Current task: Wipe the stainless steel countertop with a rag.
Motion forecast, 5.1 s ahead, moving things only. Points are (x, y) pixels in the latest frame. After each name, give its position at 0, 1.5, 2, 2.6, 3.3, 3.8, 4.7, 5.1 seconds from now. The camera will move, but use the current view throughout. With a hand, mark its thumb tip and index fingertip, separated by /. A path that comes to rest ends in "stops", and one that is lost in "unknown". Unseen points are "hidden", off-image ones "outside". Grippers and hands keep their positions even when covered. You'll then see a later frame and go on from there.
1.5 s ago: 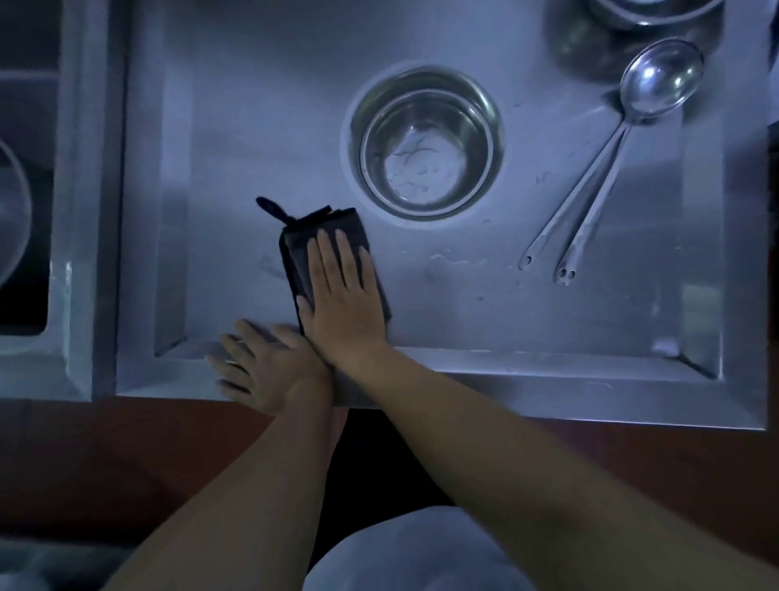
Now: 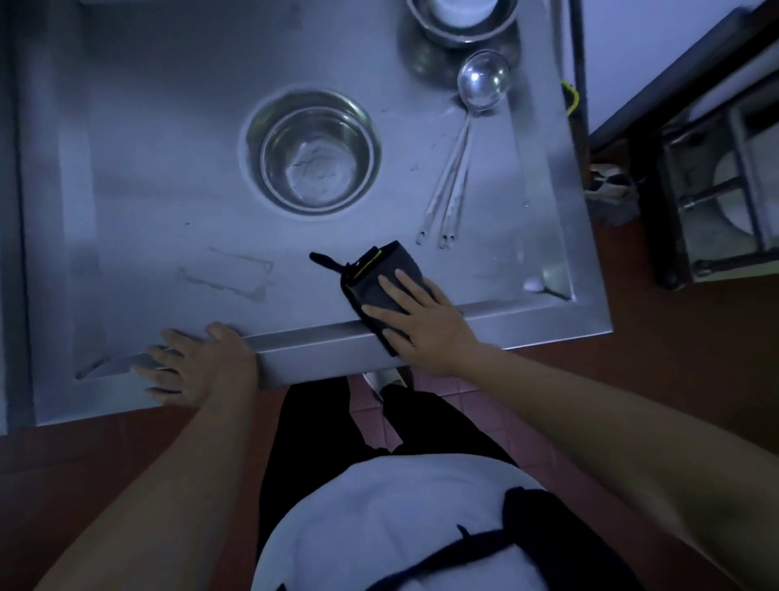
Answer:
dark folded rag: (387, 292) (535, 294) (536, 299) (535, 294) (530, 264) (536, 117) (466, 162) (409, 97)
bunch of long steel ladle spoons: (464, 146) (464, 146) (453, 163) (449, 177) (407, 239) (349, 300) (328, 288) (319, 297)
left hand: (208, 334)/(165, 339) (490, 208)/(440, 177) (449, 210)/(443, 197) (451, 221)/(442, 215) (398, 276)/(393, 279) (348, 335)/(343, 336) (336, 332)/(337, 323) (325, 347)/(329, 334)
right hand: (385, 329)/(368, 308) (527, 302)/(533, 271) (531, 301)/(535, 271) (529, 302)/(535, 273) (533, 284)/(521, 248) (517, 132)/(537, 84) (448, 175)/(447, 137) (388, 115)/(382, 75)

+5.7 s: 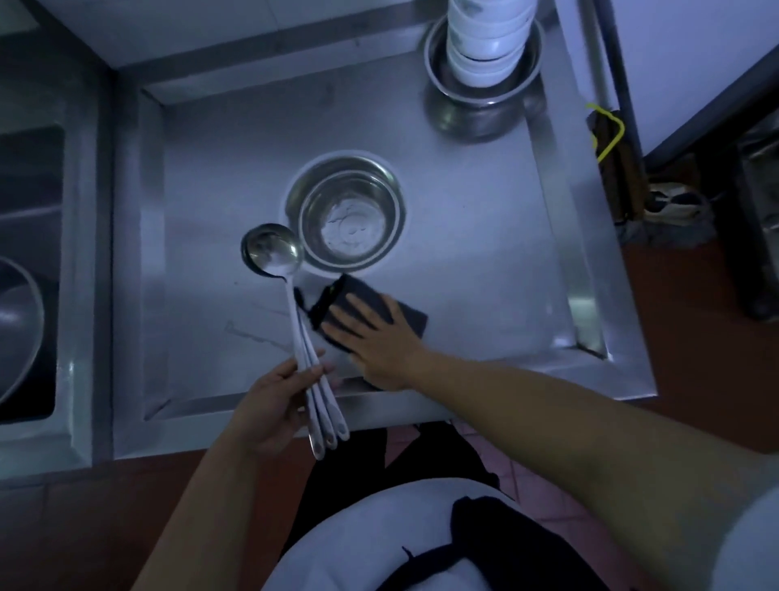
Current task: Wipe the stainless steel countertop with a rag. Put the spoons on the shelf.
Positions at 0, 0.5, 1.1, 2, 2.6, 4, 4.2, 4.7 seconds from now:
dark folded rag: (366, 317) (518, 293) (428, 323) (549, 305) (549, 305) hidden hidden hidden
bunch of long steel ladle spoons: (301, 335) (354, 349) (354, 339) (389, 325) (443, 454) outside outside hidden
left hand: (319, 368)/(327, 356) (371, 382)/(379, 366) (375, 369)/(382, 353) (397, 371)/(406, 352) (395, 493)/(420, 486) outside outside outside
right hand: (352, 353)/(331, 323) (505, 321)/(505, 280) (415, 366)/(405, 325) (462, 331)/(469, 305) (458, 447)/(467, 434) outside unknown

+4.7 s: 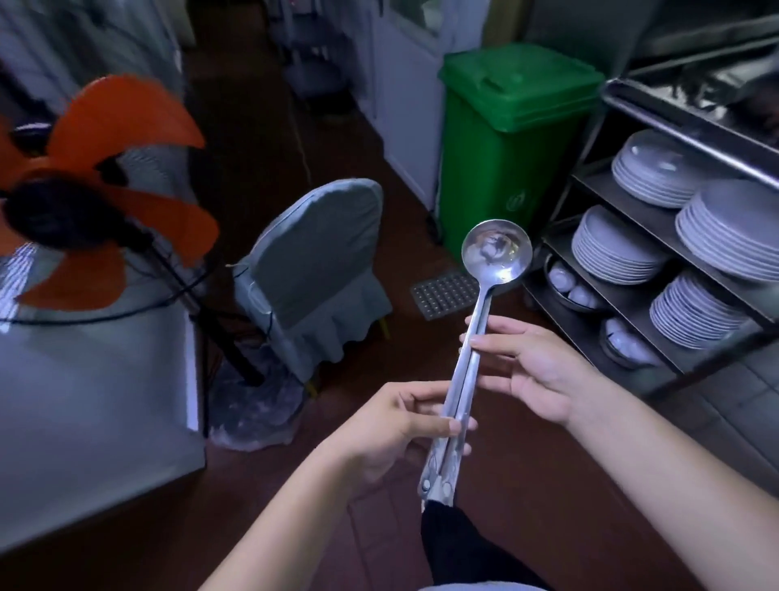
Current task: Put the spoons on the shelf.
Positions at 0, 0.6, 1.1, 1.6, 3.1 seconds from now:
bunch of long steel ladle spoons: (469, 357) (535, 195) (587, 116) (683, 88) (748, 112)
left hand: (461, 429)/(476, 391) (517, 234)/(534, 216) (551, 146)/(580, 125) (663, 103)/(685, 96) (712, 107)/(719, 104)
right hand: (467, 345)/(461, 323) (536, 185)/(535, 176) (593, 107)/(601, 107) (690, 76)/(693, 84) outside

